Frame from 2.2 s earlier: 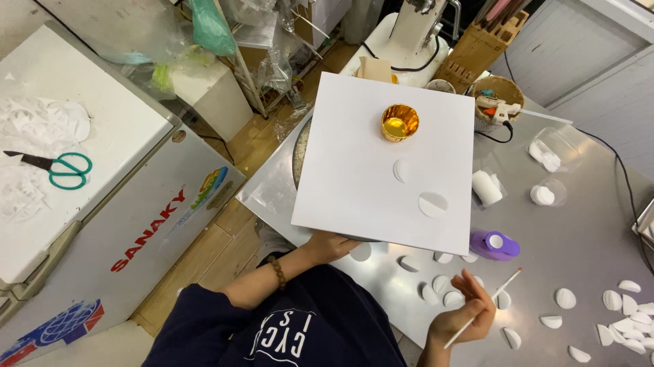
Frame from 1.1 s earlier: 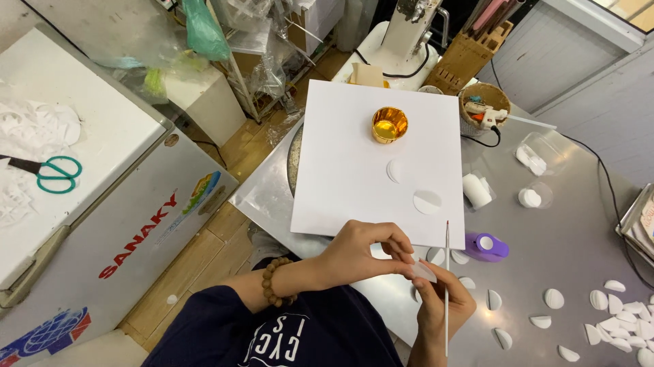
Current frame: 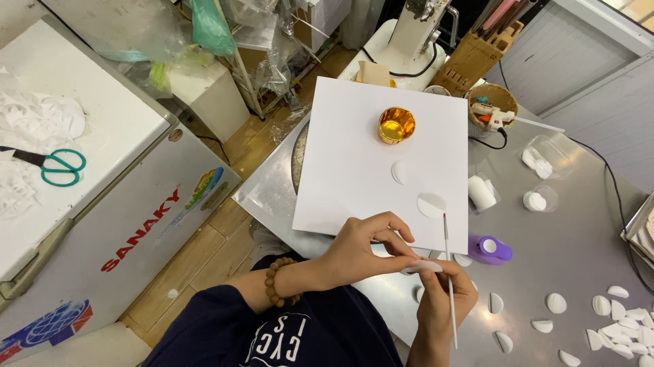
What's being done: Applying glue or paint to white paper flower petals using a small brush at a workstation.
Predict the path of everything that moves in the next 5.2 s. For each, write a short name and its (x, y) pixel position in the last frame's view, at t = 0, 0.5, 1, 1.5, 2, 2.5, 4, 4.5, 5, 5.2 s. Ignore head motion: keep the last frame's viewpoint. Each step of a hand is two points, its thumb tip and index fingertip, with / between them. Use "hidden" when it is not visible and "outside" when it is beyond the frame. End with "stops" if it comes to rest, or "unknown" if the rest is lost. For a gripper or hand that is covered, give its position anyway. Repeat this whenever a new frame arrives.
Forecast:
thin white paintbrush: (450, 280) (446, 280) (432, 277) (469, 221) (462, 247) (455, 249) (440, 265) (427, 258) (446, 266) (446, 267)
folded white paper petal: (423, 266) (422, 264) (421, 260) (380, 211) (365, 205) (367, 213) (384, 226) (402, 258) stops
folded white paper petal: (431, 205) (431, 205) (431, 205) (433, 208) (425, 229) (416, 238) (410, 224) stops
left hand: (412, 265)/(408, 243) (410, 261)/(396, 242) (407, 256)/(392, 243) (372, 212)/(377, 209) (368, 211)/(364, 196) (371, 219)/(361, 208) (375, 216)/(377, 203) (389, 248)/(397, 241) (389, 283)/(390, 262) (389, 277)/(388, 253)
right hand: (424, 267)/(428, 259) (437, 268)/(424, 269) (414, 262)/(410, 269) (436, 215)/(455, 202) (432, 231)/(439, 225) (427, 238)/(434, 231) (421, 232)/(430, 218) (428, 258)/(415, 251) (419, 256)/(426, 249) (415, 255)/(424, 249)

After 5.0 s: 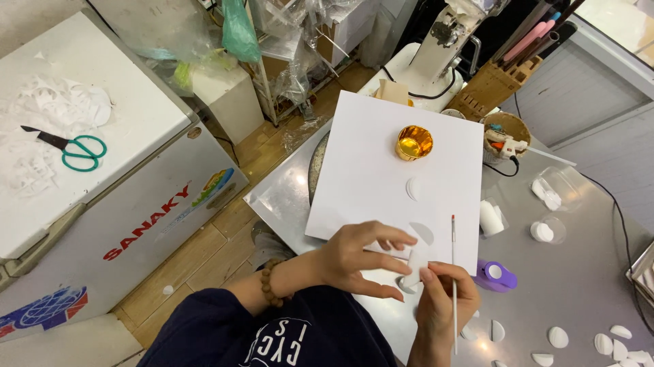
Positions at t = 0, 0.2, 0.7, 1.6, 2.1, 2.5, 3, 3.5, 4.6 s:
thin white paintbrush: (454, 284) (453, 285) (501, 219) (449, 274) (466, 281) (459, 211) (450, 200) (445, 289) (425, 287)
folded white paper petal: (415, 265) (413, 267) (381, 240) (389, 239) (387, 244) (377, 229) (375, 227) (404, 258) (396, 256)
folded white paper petal: (413, 189) (413, 189) (413, 189) (413, 189) (413, 189) (413, 189) (425, 192) (408, 260) hidden
left hand: (401, 295)/(404, 274) (401, 289)/(403, 265) (372, 255)/(380, 229) (367, 223)/(387, 228) (367, 229)/(389, 234) (367, 231)/(375, 214) (365, 227)/(372, 213) (388, 263)/(399, 243) (394, 265)/(400, 249)
right hand: (426, 272)/(434, 266) (423, 270)/(432, 265) (483, 203)/(475, 184) (446, 281)/(425, 253) (458, 273)/(439, 255) (427, 209)/(444, 200) (430, 200)/(440, 195) (421, 259)/(435, 289) (408, 262)/(412, 277)

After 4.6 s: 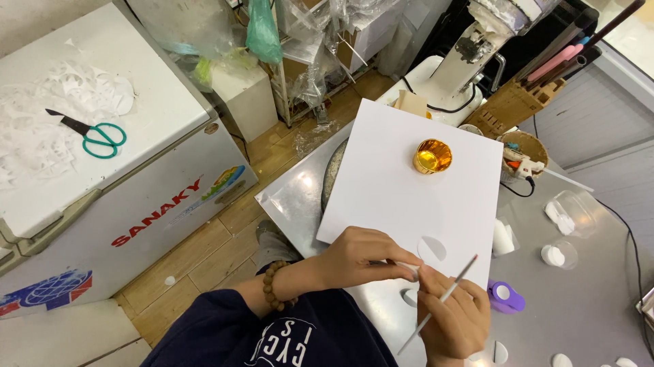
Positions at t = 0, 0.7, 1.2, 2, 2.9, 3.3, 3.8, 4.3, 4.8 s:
thin white paintbrush: (438, 304) (479, 246) (475, 158) (477, 289) (472, 180) (490, 249) (474, 291) (443, 287) (476, 329)
folded white paper petal: (411, 270) (403, 244) (386, 242) (402, 246) (390, 242) (394, 237) (399, 243) (410, 286) (467, 306)
left hand: (410, 279)/(416, 263) (395, 244)/(402, 234) (380, 236)/(387, 231) (392, 236)/(403, 233) (386, 233)/(397, 232) (386, 229)/(398, 228) (391, 233)/(404, 234) (407, 267)/(415, 262) (436, 248)/(438, 237)
right hand: (422, 277)/(426, 293) (460, 230)/(459, 215) (451, 155)/(451, 158) (461, 277)/(460, 260) (455, 175)/(454, 174) (470, 227)/(465, 219) (454, 276)/(451, 260) (428, 290)/(432, 270) (468, 315)/(469, 314)

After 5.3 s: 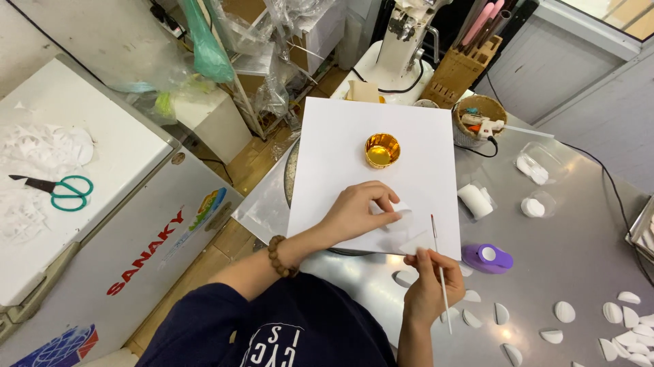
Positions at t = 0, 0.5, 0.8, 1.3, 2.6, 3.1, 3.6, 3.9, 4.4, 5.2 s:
thin white paintbrush: (441, 274) (434, 268) (431, 268) (427, 269) (418, 226) (416, 244) (409, 253) (420, 273) (411, 268) (424, 164)
folded white paper petal: (415, 244) (408, 236) (407, 236) (401, 240) (359, 214) (380, 232) (384, 246) (390, 258) (386, 259) (346, 207)
folded white paper petal: (392, 209) (397, 230) hidden hidden (388, 211) (385, 205) stops
left hand: (395, 217)/(386, 214) (396, 232)/(390, 233) (398, 238)/(393, 238) (395, 232)/(400, 224) (355, 216)/(359, 206) (371, 231)/(372, 226) (381, 260)/(386, 231) (375, 286)/(394, 242) (372, 290)/(390, 244) (341, 210)/(348, 196)
right hand: (427, 253)/(431, 254) (412, 244)/(418, 246) (411, 244)/(416, 246) (409, 249)/(415, 249) (399, 218)/(404, 209) (392, 234)/(396, 226) (395, 245)/(394, 230) (410, 262)/(390, 248) (395, 270)/(386, 248) (419, 142)/(403, 152)

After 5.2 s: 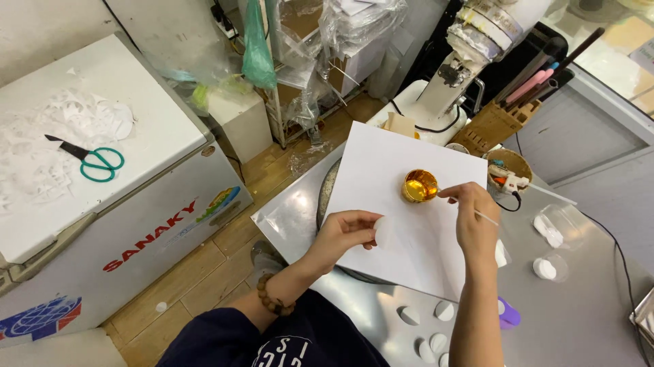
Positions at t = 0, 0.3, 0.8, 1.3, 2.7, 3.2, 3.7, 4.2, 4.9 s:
thin white paintbrush: (465, 206) (457, 211) (462, 286) (467, 299) (463, 310) (435, 296) (439, 327) (472, 326) (467, 308)
folded white paper petal: (381, 231) (379, 228) (392, 251) (393, 254) (392, 257) (408, 317) (412, 353) (449, 314) (437, 276)
folded white paper petal: (429, 243) (429, 243) (429, 243) (429, 243) (429, 243) (429, 243) (429, 243) (427, 239) (448, 268)
left hand: (376, 234)/(384, 221) (366, 225)/(379, 220) (384, 246)/(400, 240) (384, 248)/(400, 244) (385, 255)/(405, 250) (403, 305)/(417, 299) (409, 338)/(413, 328) (419, 239)/(429, 230) (433, 269)/(428, 270)
right hand: (466, 185)/(445, 190) (456, 193)/(440, 198) (487, 308)/(450, 269) (505, 323)/(451, 292) (511, 342)/(454, 299) (418, 309)/(424, 287) (422, 352)/(426, 342) (456, 320)/(459, 321) (441, 285)/(453, 303)

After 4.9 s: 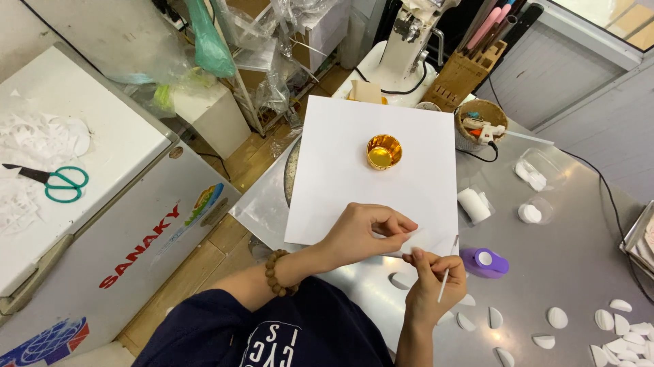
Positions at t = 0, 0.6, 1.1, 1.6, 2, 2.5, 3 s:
thin white paintbrush: (448, 269) (446, 273) (449, 271) (446, 278) (435, 278) (426, 270) (398, 314)
folded white paper petal: (416, 243) (415, 246) (418, 248) (399, 258) (400, 264) (390, 273) (351, 282)
left hand: (404, 237)/(399, 239) (403, 242)/(402, 243) (407, 252)/(405, 246) (399, 254)/(405, 244) (399, 263)/(396, 258) (384, 281)/(391, 263) (334, 307)/(360, 268)
right hand: (420, 251)/(434, 267) (417, 251)/(434, 268) (418, 253)/(436, 271) (408, 263)/(432, 284) (396, 269)/(423, 280) (402, 272)/(424, 281) (357, 297)/(383, 315)

